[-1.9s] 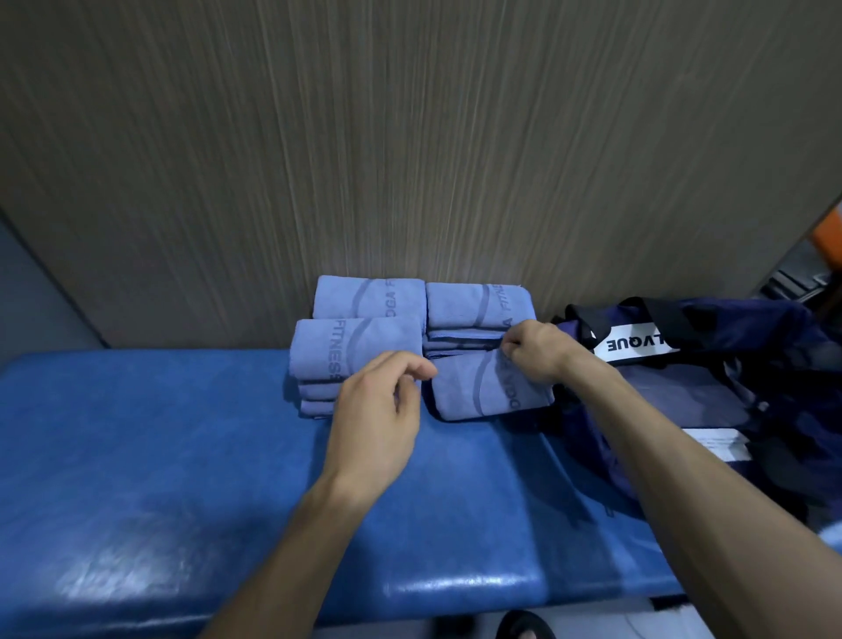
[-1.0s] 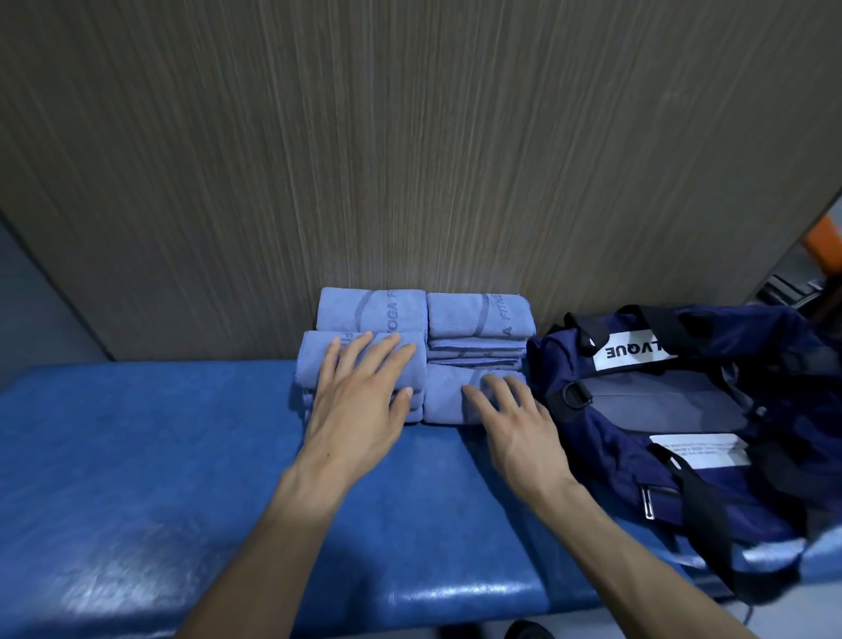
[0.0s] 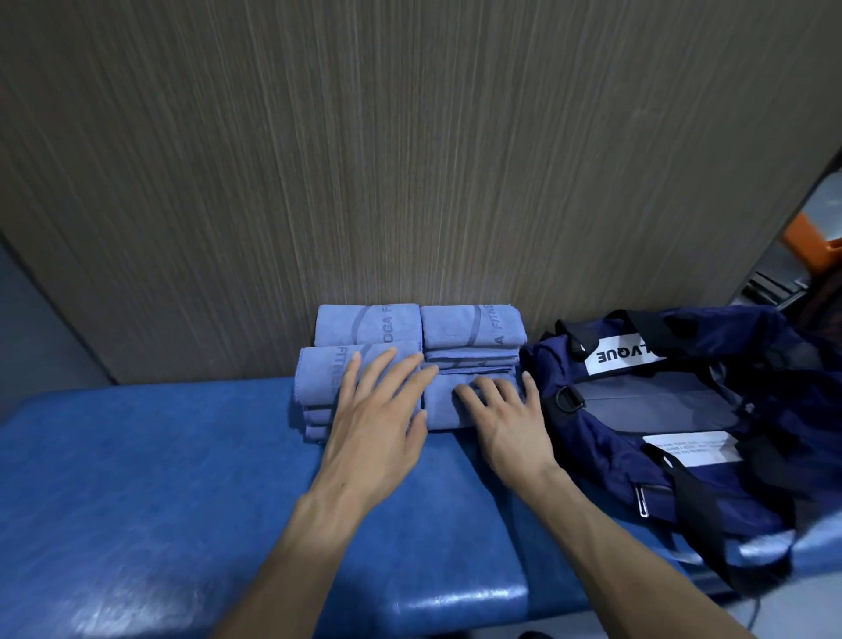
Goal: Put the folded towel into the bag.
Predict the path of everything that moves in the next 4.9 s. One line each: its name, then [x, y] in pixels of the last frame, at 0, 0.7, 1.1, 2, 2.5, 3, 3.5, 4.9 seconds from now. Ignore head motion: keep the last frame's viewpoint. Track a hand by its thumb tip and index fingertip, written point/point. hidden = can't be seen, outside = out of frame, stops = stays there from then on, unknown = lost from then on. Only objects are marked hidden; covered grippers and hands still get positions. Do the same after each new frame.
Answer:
folded blue towel: [471, 401] [490, 418] [607, 438] [648, 384] [653, 439] [596, 413] [606, 420] [622, 430]
navy duffel bag: [684, 428] [684, 428] [684, 428] [684, 433] [675, 439] [685, 435] [692, 432] [711, 432]
left hand: [421, 408]/[431, 366] [512, 435]/[513, 432] [608, 404]/[604, 408] [630, 453]/[629, 458] [614, 460]/[586, 378] [575, 404]/[519, 357] [590, 388]/[600, 348] [650, 466]/[633, 411]
right hand: [494, 433]/[472, 394] [525, 469]/[529, 429] [637, 436]/[650, 420] [650, 369]/[647, 375] [657, 418]/[650, 423] [606, 393]/[610, 408] [601, 403]/[597, 414] [634, 471]/[656, 463]

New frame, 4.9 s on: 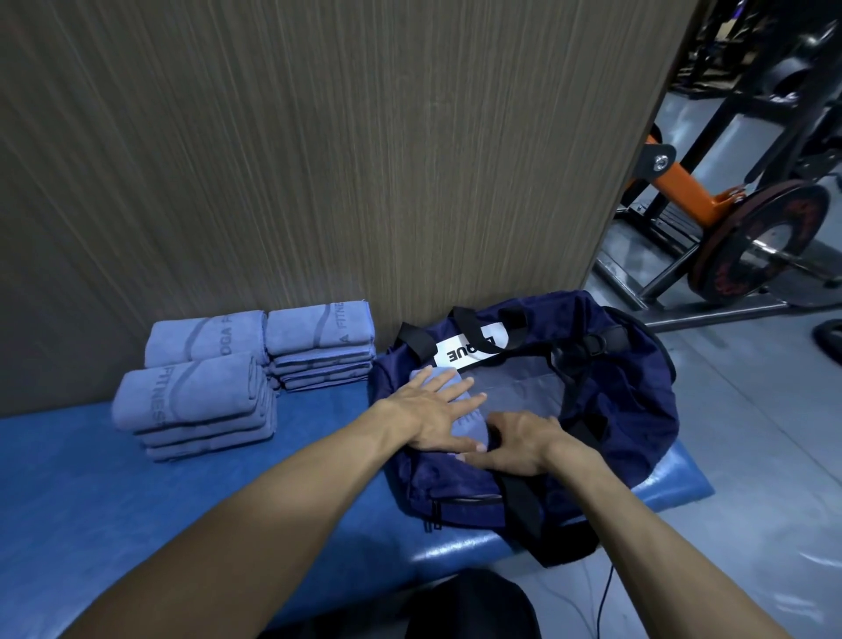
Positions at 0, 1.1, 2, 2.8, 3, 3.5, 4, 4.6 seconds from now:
folded blue towel: [462, 414] [441, 413] stops
folded blue towel: [320, 327] [323, 325] [338, 304] [503, 389] [496, 400] [482, 397] [483, 392] [480, 390]
left hand: [480, 446]/[481, 392] [300, 303]/[300, 294] [341, 323]/[338, 291] [475, 424]/[470, 386] [469, 428]/[461, 374] [466, 434]/[475, 366] [467, 365]/[467, 363] [464, 314]/[480, 307]
right hand: [458, 455]/[489, 441] [369, 364]/[362, 352] [359, 306]/[375, 268] [508, 395]/[510, 387] [501, 408]/[500, 407] [492, 390]/[497, 398] [491, 405]/[507, 368] [487, 405]/[493, 362]

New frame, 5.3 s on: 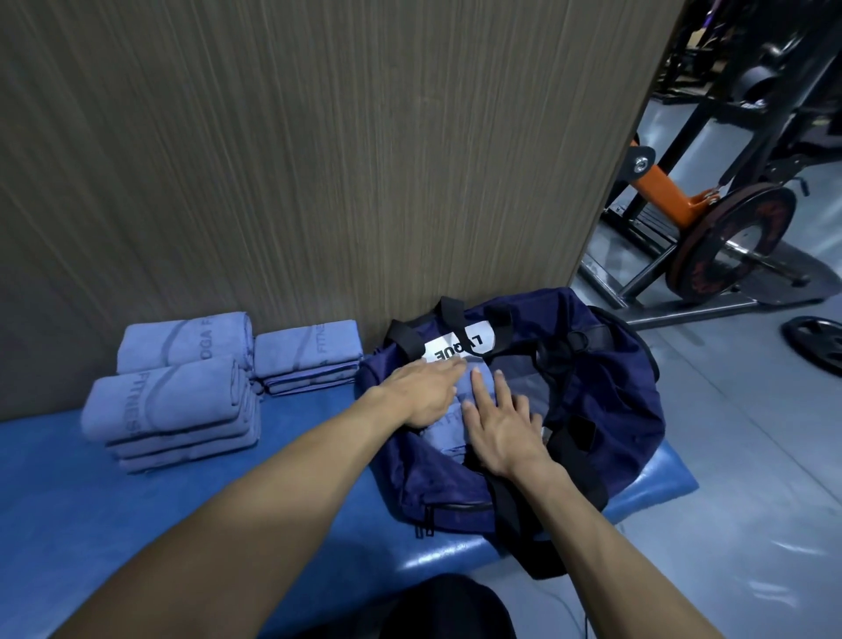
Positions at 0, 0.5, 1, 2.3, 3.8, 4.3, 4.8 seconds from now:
folded blue towel: [307, 348] [321, 344] [321, 351] [532, 378] [534, 395] [530, 410] [525, 402]
left hand: [453, 388]/[462, 361] [316, 333]/[313, 322] [324, 349]/[314, 328] [499, 411]/[486, 363] [550, 411]/[537, 395] [520, 384]/[540, 378] [516, 372]/[517, 377]
right hand: [468, 400]/[477, 368] [404, 371]/[402, 367] [403, 382]/[401, 376] [543, 380]/[552, 383] [572, 413]/[582, 406] [530, 394]/[542, 398] [510, 397]/[530, 404]

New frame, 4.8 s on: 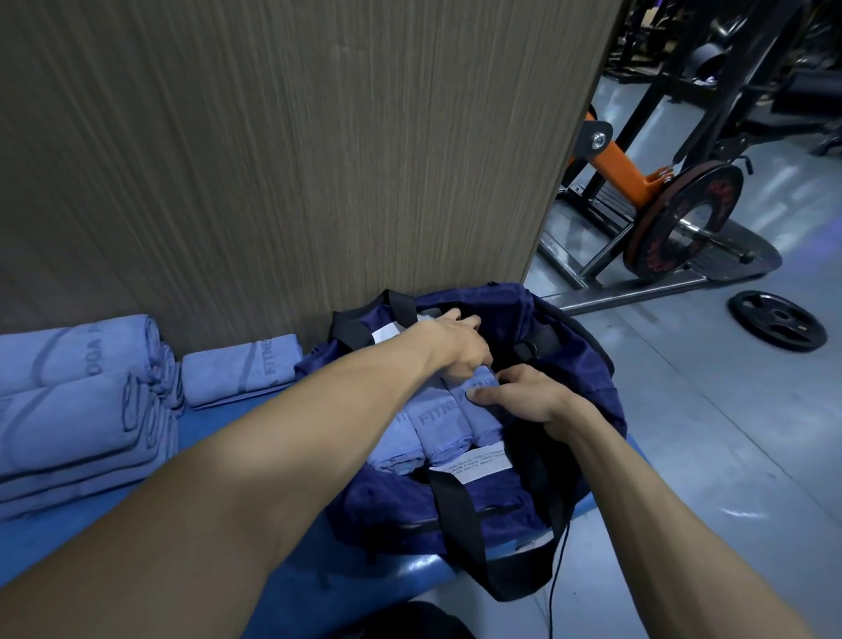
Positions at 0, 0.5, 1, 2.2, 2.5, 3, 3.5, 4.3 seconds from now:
folded blue towel: [479, 403] [466, 417] [462, 407] stops
folded blue towel: [241, 369] [241, 369] [216, 374] [276, 287] [465, 352] [510, 374] [501, 376] [503, 372]
left hand: [471, 366]/[473, 372] [473, 378]/[480, 371] [290, 339]/[309, 333] [277, 295]/[289, 275] [432, 371]/[460, 337] [482, 403]/[466, 361] [478, 408]/[467, 364] [483, 376]/[500, 365]
right hand: [464, 396]/[486, 402] [466, 400]/[473, 394] [410, 360]/[424, 351] [404, 363]/[420, 331] [438, 367]/[458, 313] [526, 385]/[539, 384] [497, 366]/[519, 373] [501, 367]/[511, 380]

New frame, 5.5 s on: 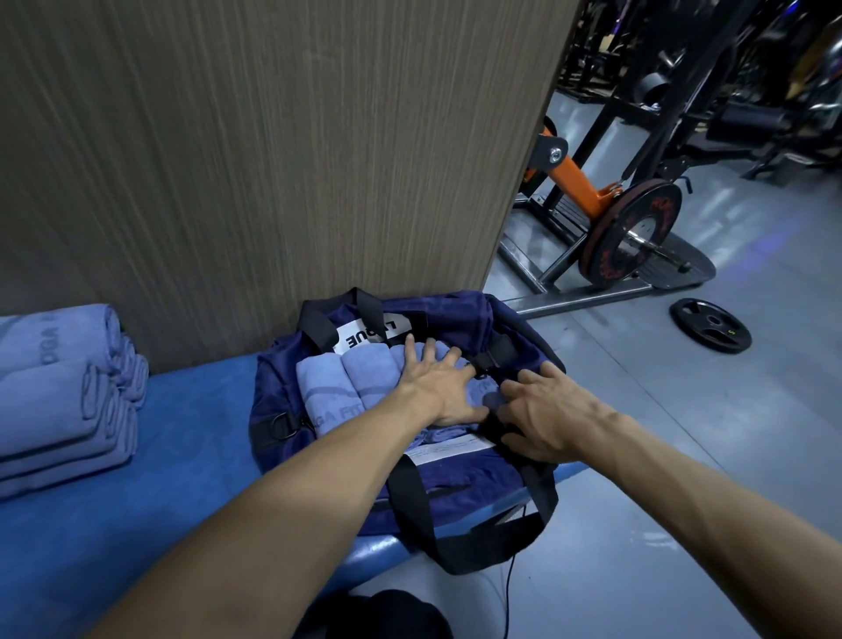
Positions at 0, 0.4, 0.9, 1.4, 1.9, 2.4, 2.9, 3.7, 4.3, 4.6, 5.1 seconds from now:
folded blue towel: [479, 394] [474, 385] [460, 383] stops
folded blue towel: [37, 407] [37, 407] [37, 407] [35, 404] [16, 408] [12, 366] [205, 400] [250, 438] [330, 386] [298, 392] [297, 395]
navy duffel bag: [408, 411] [410, 409] [451, 396] [451, 396] [451, 396] [451, 396] [451, 396] [451, 396] [447, 401] [445, 401] [442, 395]
left hand: [487, 410]/[467, 369] [479, 405]/[477, 369] [119, 402]/[151, 382] outside outside outside [109, 374]/[107, 333] [258, 387]/[259, 388] [296, 369]/[273, 347] [283, 351]/[272, 358] [271, 313]/[283, 337]
right hand: [501, 431]/[507, 419] [507, 398]/[509, 401] [279, 411]/[251, 385] [36, 405]/[56, 385] [58, 420]/[63, 399] outside [210, 360]/[172, 383] [275, 388]/[258, 399] [344, 343]/[343, 365] [329, 362]/[325, 324] [310, 387]/[326, 397]

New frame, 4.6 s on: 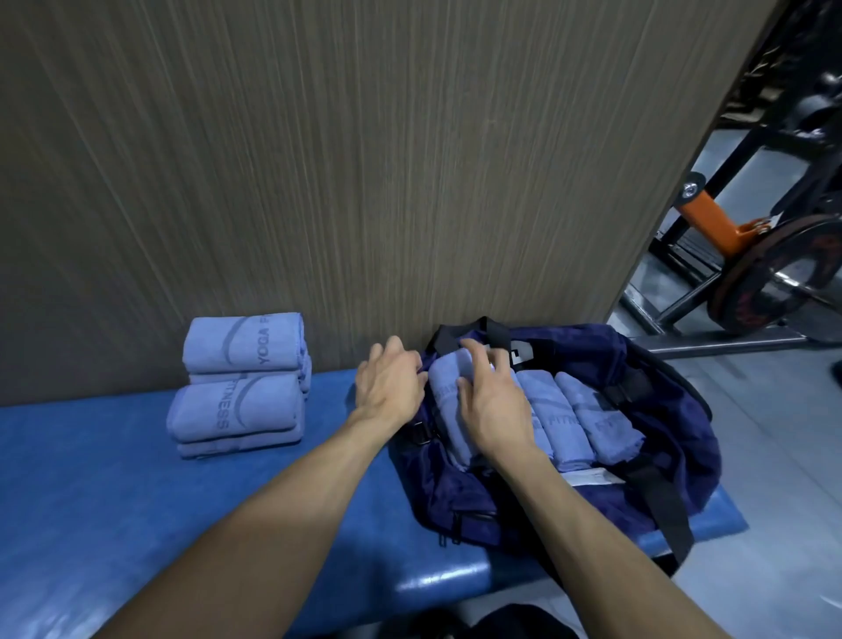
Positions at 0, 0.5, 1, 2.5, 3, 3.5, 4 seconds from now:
folded blue towel: [455, 402] [461, 403] [457, 392] [482, 402] stops
navy duffel bag: [555, 435] [553, 428] [552, 428] [539, 425] [542, 421] [545, 428] [556, 429]
left hand: [425, 365]/[414, 370] [420, 331]/[427, 352] [468, 440]/[463, 437] [553, 427]/[564, 411] [549, 445]/[548, 436] [445, 383]/[461, 356] [463, 331]/[467, 320]
right hand: [467, 380]/[464, 345] [449, 400]/[457, 412] [446, 426]/[440, 390] [626, 444]/[628, 446] [621, 416]/[647, 393] [563, 431]/[548, 407] [553, 425]/[544, 407]

